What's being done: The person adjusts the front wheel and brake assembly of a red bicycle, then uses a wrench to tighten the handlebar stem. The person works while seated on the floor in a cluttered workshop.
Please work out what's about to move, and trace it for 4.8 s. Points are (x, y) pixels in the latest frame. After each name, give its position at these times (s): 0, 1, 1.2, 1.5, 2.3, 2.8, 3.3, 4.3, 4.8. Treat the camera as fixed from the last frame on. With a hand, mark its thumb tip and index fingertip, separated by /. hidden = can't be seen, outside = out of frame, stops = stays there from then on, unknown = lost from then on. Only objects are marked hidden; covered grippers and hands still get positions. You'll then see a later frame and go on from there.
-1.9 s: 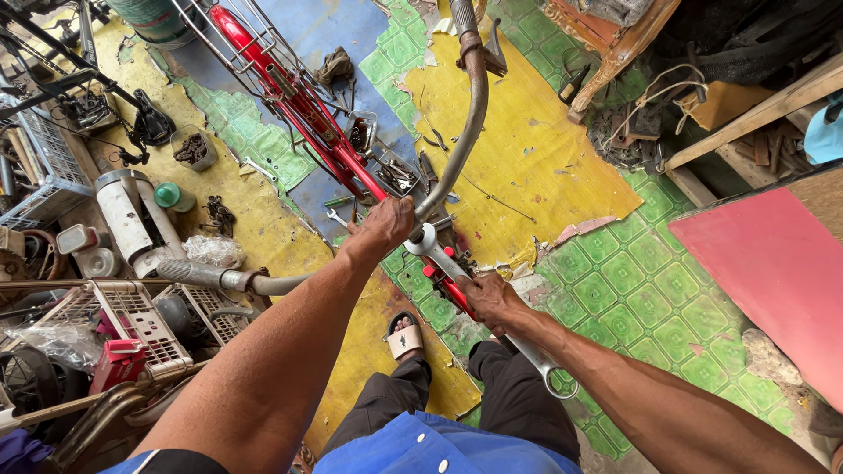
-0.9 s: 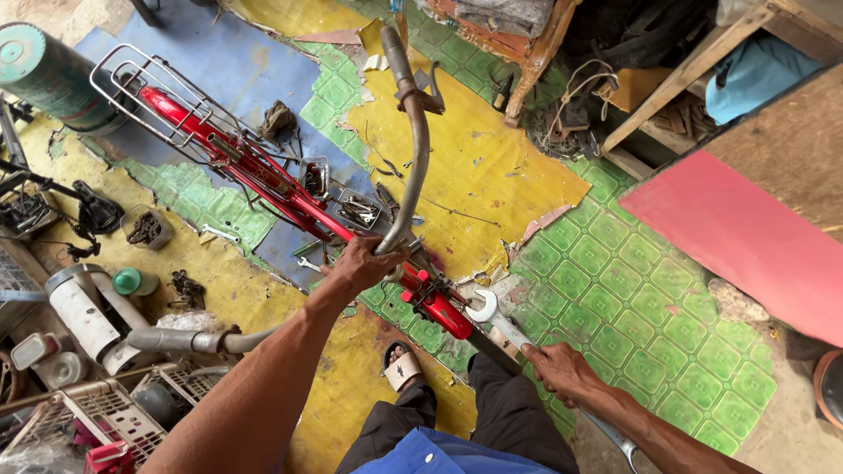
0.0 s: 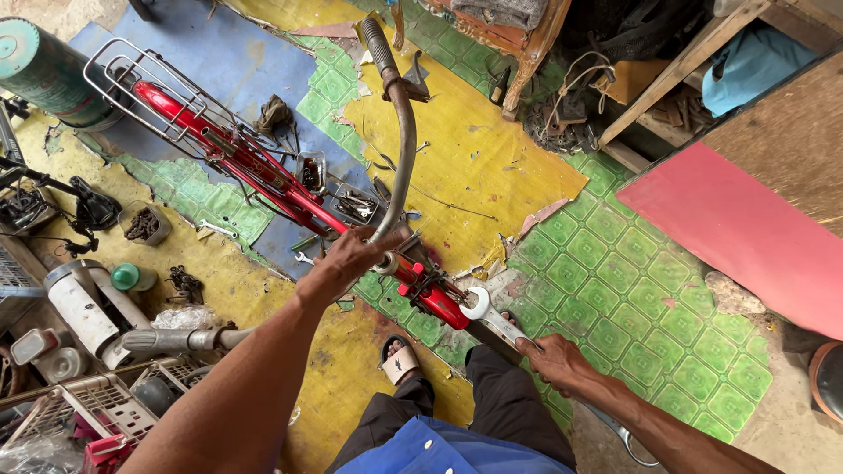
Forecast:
large silver combination wrench: (556, 371) (488, 324) (461, 308) (438, 303) (437, 292) (439, 290) (439, 295) (438, 296) (439, 288)
left hand: (399, 239)/(388, 241) (351, 234)/(367, 249) (351, 236)/(373, 254) (355, 237)/(378, 256) (355, 221)/(372, 247) (353, 220)/(368, 251) (356, 218)/(369, 246) (359, 220)/(373, 237) (356, 219)/(369, 243)
right hand: (518, 340)/(536, 371) (451, 315)/(466, 318) (429, 298)/(436, 297) (402, 286)/(408, 288) (401, 282)/(413, 282) (408, 278)/(416, 278) (412, 282)/(418, 276) (407, 280)/(418, 285) (407, 272)/(422, 281)

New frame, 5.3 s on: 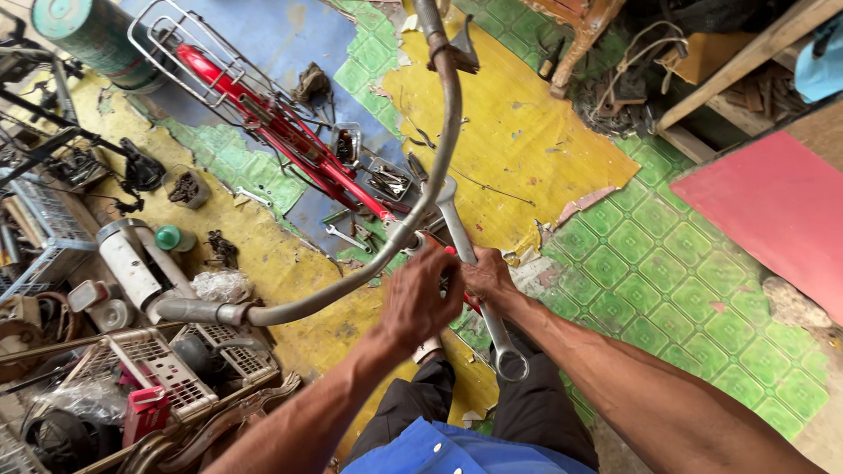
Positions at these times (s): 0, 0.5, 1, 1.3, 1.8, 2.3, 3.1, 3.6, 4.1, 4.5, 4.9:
large silver combination wrench: (474, 274) (475, 275) (474, 276) (471, 274) (475, 273) (473, 271) (459, 275) (448, 273) (471, 274) (468, 273) (474, 266)
red bicycle: (362, 196) (370, 203) stops
left hand: (452, 271)/(452, 267) (404, 264)/(392, 260) (419, 253)/(411, 246) (416, 254)/(408, 247) (416, 253)/(403, 246) (419, 247)/(398, 250) (410, 242)/(405, 239) (408, 246)/(403, 238) (410, 250)/(399, 243) stops
right hand: (442, 259)/(450, 262) (441, 259)/(451, 262) (442, 260)/(451, 263) (440, 266)/(446, 260) (447, 257)/(457, 265) (445, 260)/(455, 263) (427, 267)/(438, 270) (417, 263)/(427, 266) (443, 266)/(452, 266) (444, 263)/(453, 266) (450, 251)/(460, 257)

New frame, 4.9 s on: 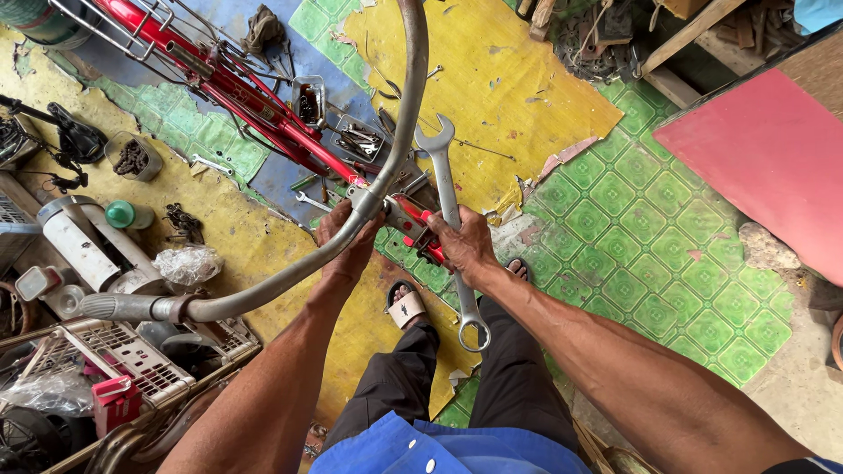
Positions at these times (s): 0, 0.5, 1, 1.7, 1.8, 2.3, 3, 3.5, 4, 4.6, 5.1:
left hand: (384, 213)/(371, 214) (386, 210)/(369, 214) (383, 218)/(375, 212) (391, 219)/(379, 211) (389, 218)/(378, 212) (384, 220)/(375, 215) (388, 219)/(378, 214) (387, 219)/(380, 215) (392, 217)/(387, 215) (393, 217)/(395, 219) (397, 212)/(375, 200)

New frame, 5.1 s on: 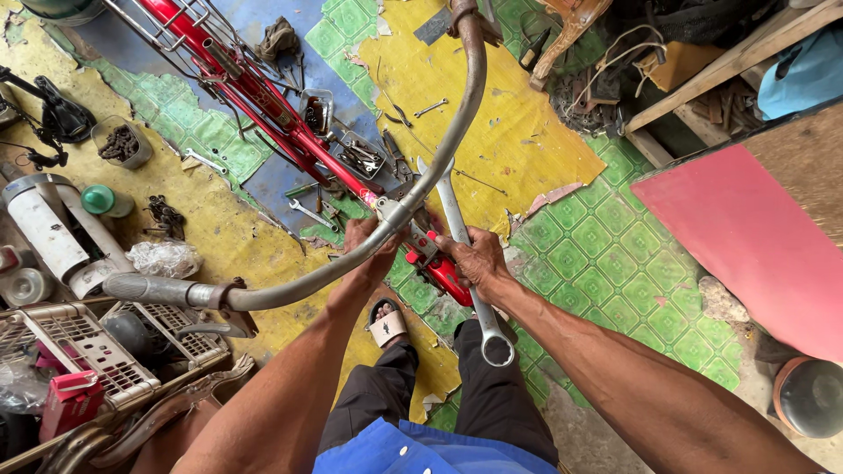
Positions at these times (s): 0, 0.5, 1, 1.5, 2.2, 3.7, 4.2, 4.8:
large silver combination wrench: (465, 258) (465, 254) (462, 254) (460, 254) (459, 253) (473, 248) (441, 246) (434, 240)
left hand: (406, 229)/(385, 215) (402, 228)/(379, 203) (398, 220)/(381, 202) (390, 222)/(380, 203) (401, 225)/(387, 222) (373, 222)/(378, 215) (366, 199)/(390, 210) (380, 190)/(389, 211)
right hand: (436, 238)/(447, 246) (435, 238)/(444, 243) (434, 239)/(444, 246) (432, 239)/(442, 245) (432, 238)/(442, 246) (452, 234)/(462, 236) (412, 224)/(415, 221) (405, 202)/(407, 218)

